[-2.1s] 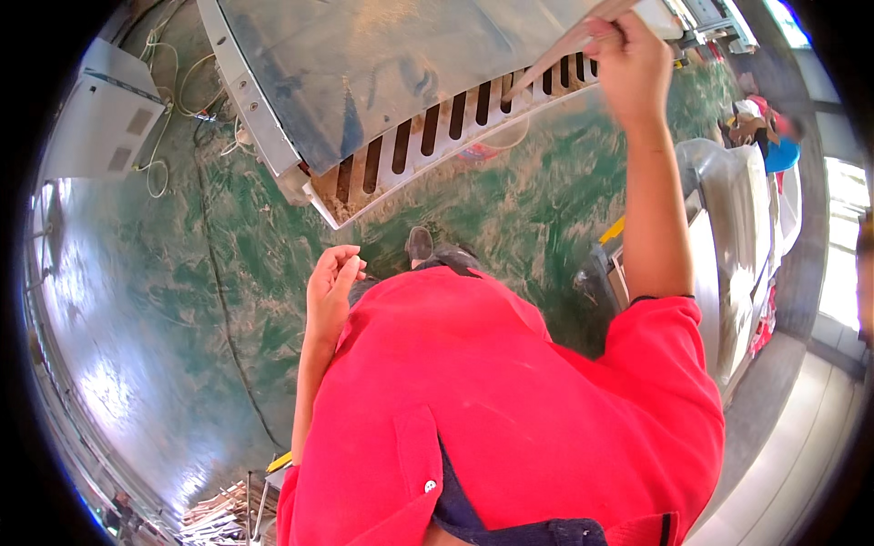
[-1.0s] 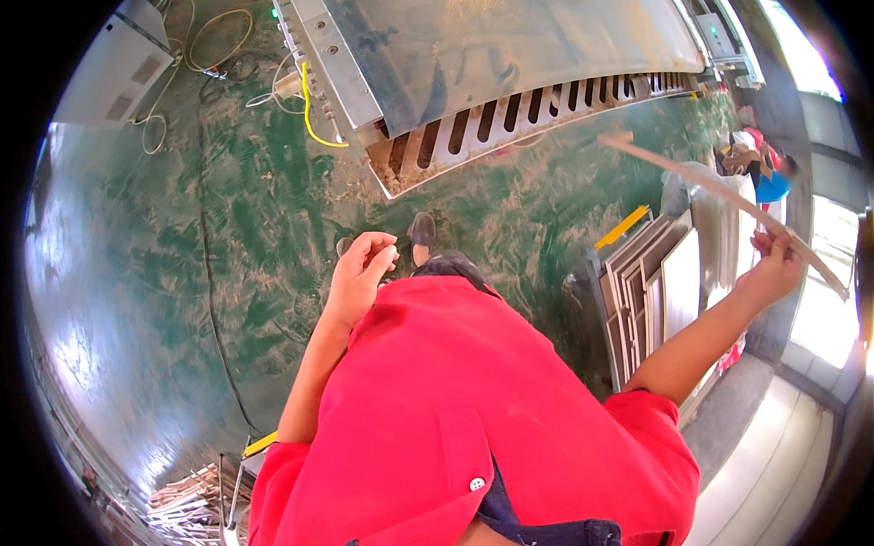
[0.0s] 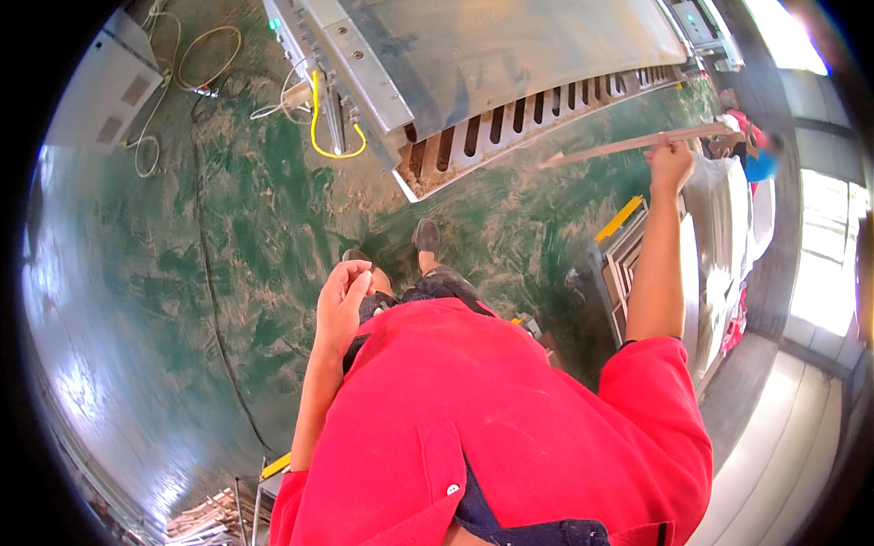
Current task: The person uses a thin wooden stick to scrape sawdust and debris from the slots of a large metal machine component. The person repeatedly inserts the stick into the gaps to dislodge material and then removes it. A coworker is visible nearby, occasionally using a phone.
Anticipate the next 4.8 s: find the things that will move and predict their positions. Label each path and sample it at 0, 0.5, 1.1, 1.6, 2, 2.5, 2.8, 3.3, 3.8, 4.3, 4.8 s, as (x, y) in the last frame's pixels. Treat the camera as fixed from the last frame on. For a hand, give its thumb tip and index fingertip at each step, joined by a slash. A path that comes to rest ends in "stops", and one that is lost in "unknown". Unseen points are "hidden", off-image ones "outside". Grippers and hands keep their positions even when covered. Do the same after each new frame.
long wooden scraper stick with angled tip: (642, 142) (661, 185) (613, 293) (648, 270) (685, 203) (706, 162) (718, 146) (731, 141) (739, 119) (745, 108) (742, 97)
left hand: (365, 276)/(370, 268) (429, 245)/(431, 237) (611, 249)/(605, 246) (675, 229)/(669, 228) (698, 183)/(693, 182) (718, 148)/(715, 148) (719, 125)/(716, 124) (724, 103)/(720, 101) (677, 66)/(674, 66) (715, 72)/(712, 71) (734, 78)/(731, 77)
right hand: (660, 134)/(658, 138) (677, 183)/(673, 185) (618, 293)/(615, 293) (652, 272)/(647, 268) (686, 212)/(683, 211) (708, 166)/(704, 164) (721, 152)/(718, 151) (731, 140)/(730, 142) (741, 121)/(740, 120) (746, 109)/(746, 109) (744, 97)/(743, 98)

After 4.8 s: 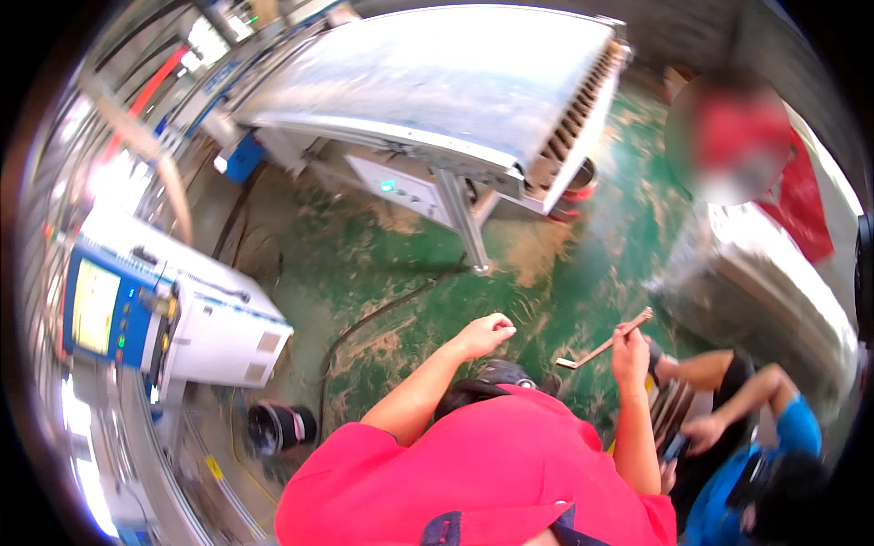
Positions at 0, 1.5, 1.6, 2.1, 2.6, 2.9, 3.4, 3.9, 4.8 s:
long wooden scraper stick with angled tip: (609, 343) (615, 188) (617, 187) (631, 183) (632, 181) (632, 179) (634, 176) (680, 174) (676, 141)
left hand: (513, 332)/(509, 330) (601, 196)/(590, 205) (601, 195)/(589, 204) (592, 181)/(581, 190) (570, 194)/(558, 203) (567, 204)/(555, 214) (601, 194)/(591, 200) (641, 144)/(631, 150) (599, 91)/(595, 94)
right hand: (619, 332)/(622, 330) (618, 183)/(618, 179) (621, 182)/(620, 179) (628, 193)/(629, 191) (612, 203)/(613, 200) (606, 189)/(607, 188) (638, 169)/(640, 170) (682, 171)/(684, 172) (685, 133)/(686, 137)

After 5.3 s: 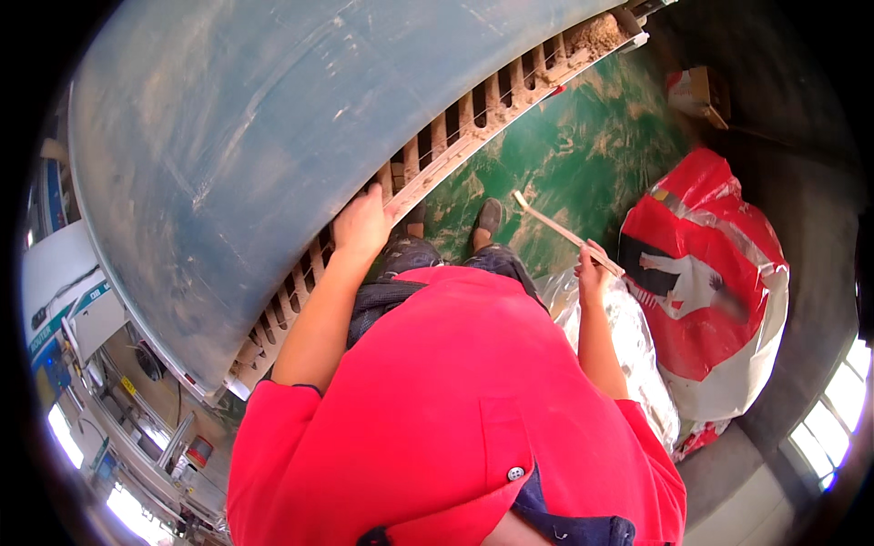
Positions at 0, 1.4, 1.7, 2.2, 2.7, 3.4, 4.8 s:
long wooden scraper stick with angled tip: (568, 235) (628, 224) (742, 214) (762, 85) (720, 65) (724, 86) (734, 67)
bunch of short wood offcut strips: hidden (507, 88) (472, 63) (427, 99) (430, 110) (419, 106) (415, 123)
left hand: (392, 210)/(375, 205) (468, 134)/(452, 134) (443, 111)/(427, 116) (414, 155)/(407, 167) (423, 164)/(421, 176) (411, 164)/(408, 175) (404, 180)/(404, 190)
right hand: (582, 249)/(586, 244) (650, 220)/(647, 218) (775, 228)/(772, 217) (777, 92)/(775, 87) (690, 40)/(688, 36) (695, 64)/(687, 57) (701, 49)/(698, 51)

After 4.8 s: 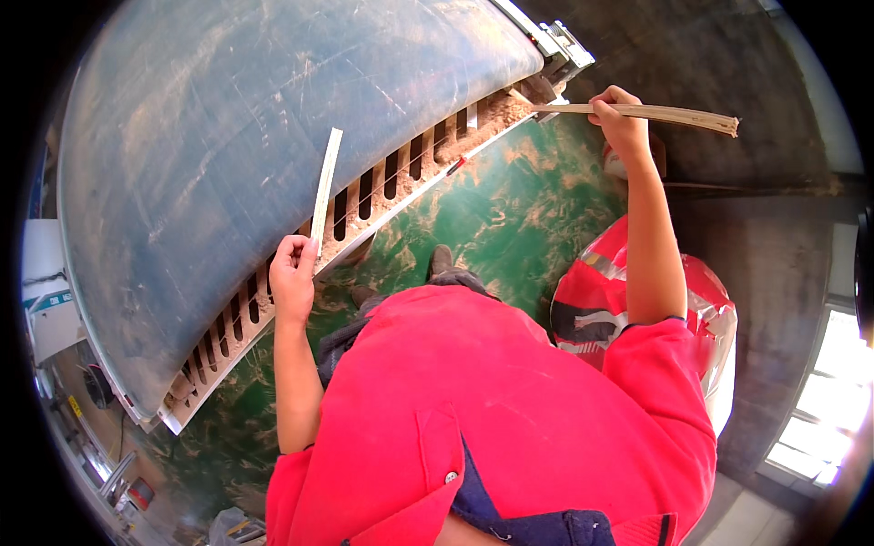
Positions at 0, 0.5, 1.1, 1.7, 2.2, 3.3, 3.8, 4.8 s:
long wooden scraper stick with angled tip: (631, 111) (600, 132) (594, 164) (619, 162) (624, 168) (647, 145) (621, 138) (623, 85)
bunch of short wood offcut strips: (325, 191) (316, 190) (344, 198) (373, 178) (379, 170) (387, 178) (389, 180) (327, 221)
left hand: (313, 240)/(314, 249) (306, 243)/(307, 251) (321, 247)/(314, 250) (358, 212)/(343, 205) (388, 193)/(376, 183) (380, 198)/(368, 195) (375, 200)/(366, 198) (321, 255)/(308, 256)
right hand: (596, 101)/(593, 103) (544, 124)/(542, 127) (525, 154)/(520, 154) (588, 150)/(576, 147) (597, 154)/(586, 151) (620, 128)/(613, 125) (588, 114)/(586, 111) (594, 83)/(592, 90)

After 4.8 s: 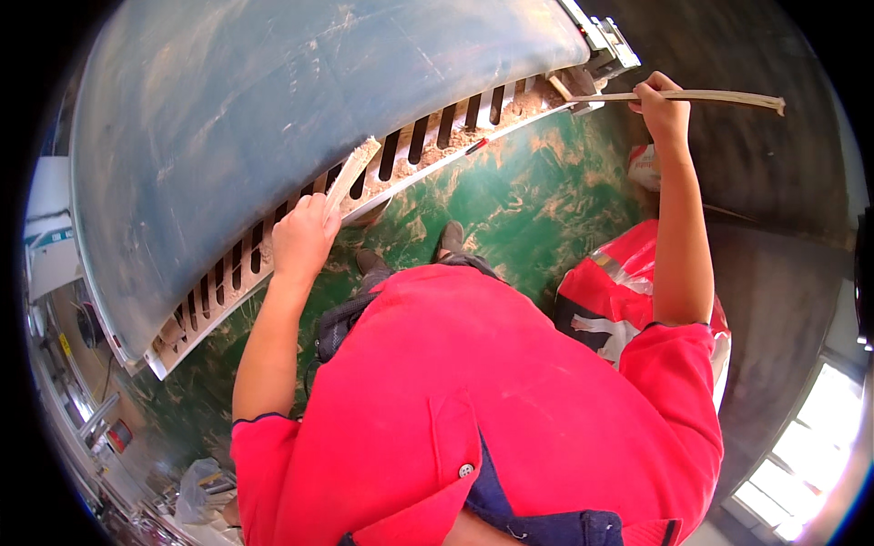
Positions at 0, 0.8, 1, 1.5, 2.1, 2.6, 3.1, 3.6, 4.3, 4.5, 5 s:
long wooden scraper stick with angled tip: (669, 94) (573, 56) (557, 72) (476, 93) (213, 230) (225, 199) (509, 67) (371, 174) (431, 187) (517, 181) (330, 268)
bunch of short wood offcut strips: (347, 177) (310, 209) (299, 218) (267, 238) (232, 340) (257, 386) (280, 346) (302, 378) (279, 402) (267, 393) (255, 413)
left hand: (335, 212)/(321, 211) (297, 250)/(284, 240) (288, 257)/(275, 248) (261, 276)/(251, 272) (249, 372)/(244, 375) (277, 401)/(278, 407) (291, 354)/(288, 363) (318, 386)/(319, 394) (288, 414)/(290, 419) (275, 410)/(277, 414) (262, 430)/(265, 432)
right hand: (641, 86)/(638, 92) (507, 86)/(514, 97) (497, 91)/(503, 103) (435, 106)/(445, 114) (208, 242)/(202, 245) (223, 227)/(222, 231) (525, 67)/(520, 66) (346, 190)/(342, 192) (437, 193)/(437, 199) (525, 184)/(528, 189) (327, 268)/(321, 272)

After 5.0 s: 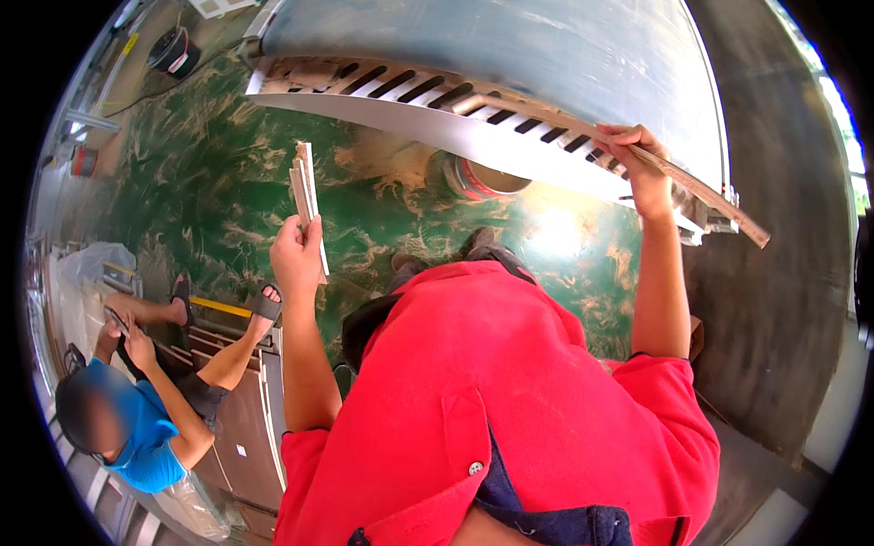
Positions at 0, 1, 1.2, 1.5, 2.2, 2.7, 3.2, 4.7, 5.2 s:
long wooden scraper stick with angled tip: (628, 147) outside outside outside outside (179, 58) (139, 121) (652, 386) (758, 308)
bunch of short wood offcut strips: (309, 209) (165, 206) (146, 197) (134, 151) (139, 72) (143, 31) hidden hidden hidden
left hand: (317, 220)/(310, 228) (163, 200)/(164, 211) (144, 190)/(144, 202) (128, 145)/(130, 154) (131, 68)/(131, 71) (166, 51)/(165, 57) (188, 46)/(190, 49) (247, 143)/(244, 152) (358, 169)/(352, 177)
right hand: (621, 146)/(622, 144) outside outside outside outside (183, 51)/(184, 50) (142, 116)/(143, 117) (668, 385)/(656, 370) (768, 296)/(753, 294)

